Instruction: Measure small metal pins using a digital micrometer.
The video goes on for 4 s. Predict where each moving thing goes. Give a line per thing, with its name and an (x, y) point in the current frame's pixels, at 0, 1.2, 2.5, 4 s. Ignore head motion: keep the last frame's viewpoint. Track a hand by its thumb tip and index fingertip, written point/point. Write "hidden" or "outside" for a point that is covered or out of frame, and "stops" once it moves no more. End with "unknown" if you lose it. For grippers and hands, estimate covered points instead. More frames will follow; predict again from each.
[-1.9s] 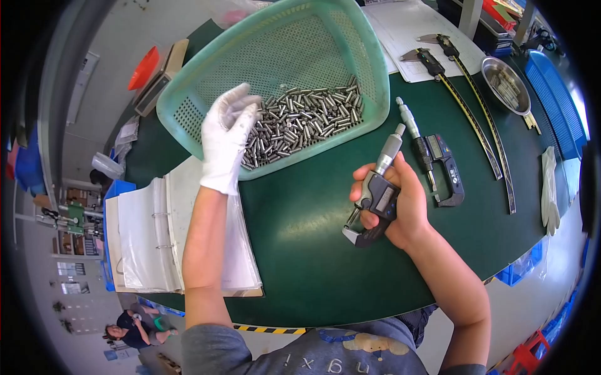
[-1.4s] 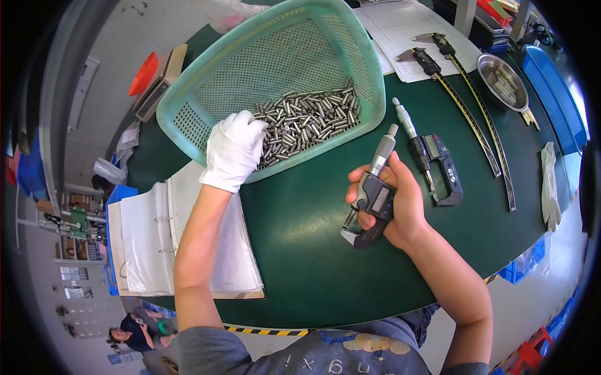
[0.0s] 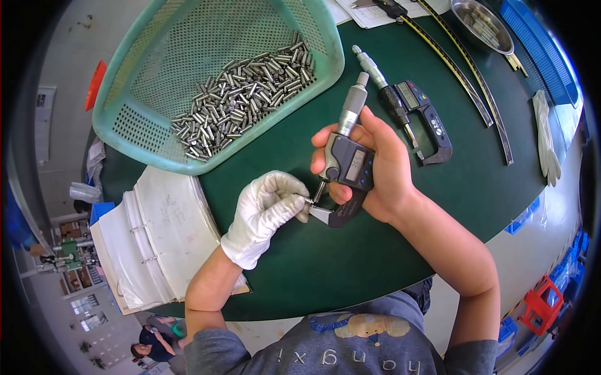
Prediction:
left hand: (301, 199)/(301, 193) (201, 112)/(196, 102) (271, 43)/(267, 37) (298, 189)/(297, 182)
right hand: (367, 107)/(319, 143) (368, 109)/(320, 141) (370, 110)/(325, 150) (375, 96)/(326, 136)

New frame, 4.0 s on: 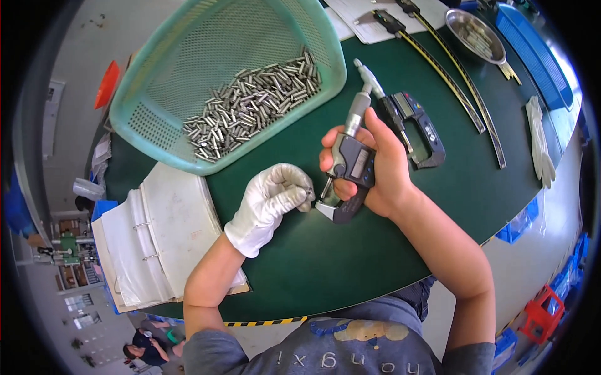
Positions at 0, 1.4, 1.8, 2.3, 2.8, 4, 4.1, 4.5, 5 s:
small metal pin: (309, 193) (313, 208) (313, 207) (309, 205) (310, 205) (316, 204) (318, 205) hidden hidden
left hand: (302, 190)/(301, 185) (314, 211)/(312, 201) (315, 213)/(314, 203) (311, 209)/(311, 200) (312, 210)/(314, 200) (309, 199)/(309, 197) (311, 200)/(311, 198) (313, 197)/(316, 197) (217, 145)/(211, 134)
right hand: (373, 107)/(329, 143) (371, 112)/(325, 157) (362, 113)/(324, 158) (366, 114)/(321, 153) (362, 113)/(322, 158) (368, 116)/(326, 152) (365, 115)/(327, 153) (373, 119)/(327, 149) (381, 117)/(336, 146)

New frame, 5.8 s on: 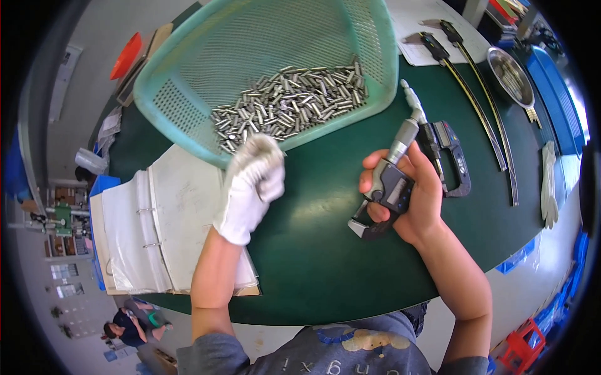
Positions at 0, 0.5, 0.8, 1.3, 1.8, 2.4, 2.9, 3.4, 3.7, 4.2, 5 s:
small metal pin: hidden hidden hidden hidden hidden hidden hidden (333, 200) (346, 216) (343, 223) hidden
left hand: (273, 153)/(268, 154) (336, 207)/(335, 204) (338, 211)/(337, 206) (342, 216)/(340, 212) (339, 207)/(340, 206) (302, 170)/(312, 174) (256, 134)/(248, 122) (324, 197)/(322, 192) (340, 212)/(337, 209) (340, 217)/(334, 215) (325, 198)/(327, 201)

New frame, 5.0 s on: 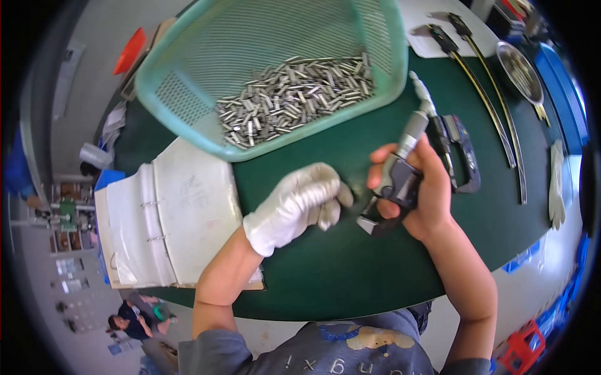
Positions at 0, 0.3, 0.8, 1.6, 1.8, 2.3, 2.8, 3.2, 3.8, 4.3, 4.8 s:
grey digital micrometer: (398, 180) (395, 178) (393, 178) (392, 179) (391, 179) (377, 179) (363, 166) (372, 163) (419, 170) (420, 177) (418, 185)
small metal pin: hidden hidden (264, 130) (347, 209) (348, 212) hidden hidden hidden hidden hidden hidden
left hand: (329, 189)/(331, 192) (245, 132)/(243, 127) (267, 135)/(260, 130) (342, 210)/(345, 202) (343, 215)/(347, 206) (333, 219)/(333, 208) (314, 202)/(313, 183) (315, 192)/(314, 178) (372, 199)/(377, 198) (361, 193)/(371, 194) (370, 204)/(377, 203)
right hand: (417, 130)/(367, 157) (418, 130)/(373, 156) (417, 129)/(369, 157) (417, 127)/(366, 158) (414, 128)/(366, 159) (397, 126)/(350, 161) (375, 109)/(349, 162) (394, 108)/(353, 152) (444, 124)/(405, 145) (437, 162)/(414, 141) (437, 147)/(412, 156)

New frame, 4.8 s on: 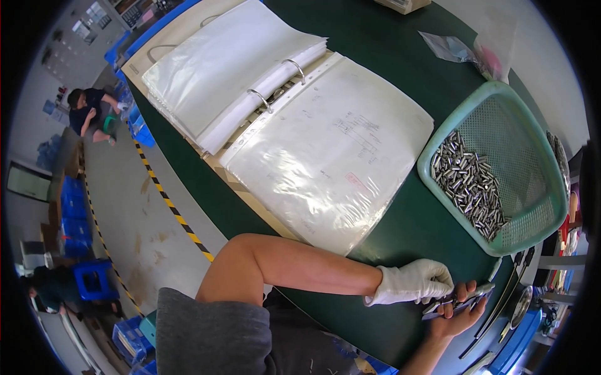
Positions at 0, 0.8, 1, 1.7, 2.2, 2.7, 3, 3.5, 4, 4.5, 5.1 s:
grey digital micrometer: (458, 303) (453, 296) (453, 296) (455, 297) (455, 297) (455, 294) (452, 292) (453, 292) (453, 293) stops
left hand: (451, 292)/(447, 294) (427, 288)/(431, 284) (427, 287)/(429, 285) (424, 292)/(425, 290) (424, 292)/(424, 288) (427, 285)/(423, 279) (433, 247)/(432, 247) (440, 159)/(442, 149) (455, 210)/(454, 206) (435, 277)/(434, 273) (431, 282)/(430, 276)
right hand: (484, 298)/(473, 289) (478, 285)/(463, 279) (478, 285)/(461, 280) (483, 284)/(457, 278) (484, 284)/(458, 279) (484, 285)/(458, 276) (480, 286)/(456, 276) (482, 284)/(459, 274) (480, 285)/(458, 273) (479, 287)/(466, 275) (482, 287)/(463, 276)

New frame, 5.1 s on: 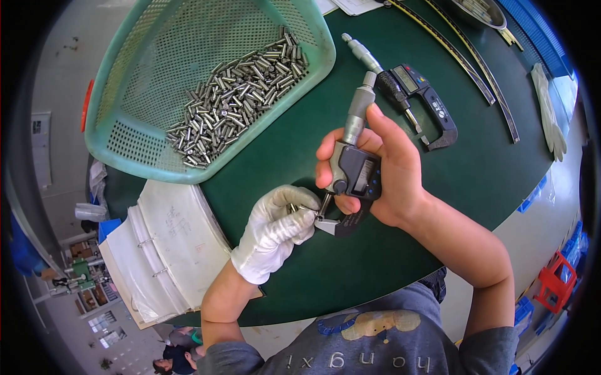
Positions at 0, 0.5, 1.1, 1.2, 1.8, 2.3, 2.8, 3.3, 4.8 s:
small metal pin: hidden hidden hidden hidden (229, 157) (309, 203) (312, 209) (312, 212) hidden
left hand: (309, 215)/(309, 205) (306, 208)/(309, 201) (206, 148)/(198, 137) (208, 147)/(198, 133) (225, 160)/(223, 153) (302, 204)/(300, 196) (305, 212)/(302, 206) (307, 215)/(302, 209) (211, 136)/(199, 124)
right hand: (376, 103)/(325, 157) (376, 97)/(322, 150) (384, 103)/(328, 154) (384, 103)/(328, 154) (382, 107)/(326, 156) (380, 105)/(326, 144) (371, 107)/(323, 150) (364, 99)/(321, 153) (378, 105)/(326, 150)

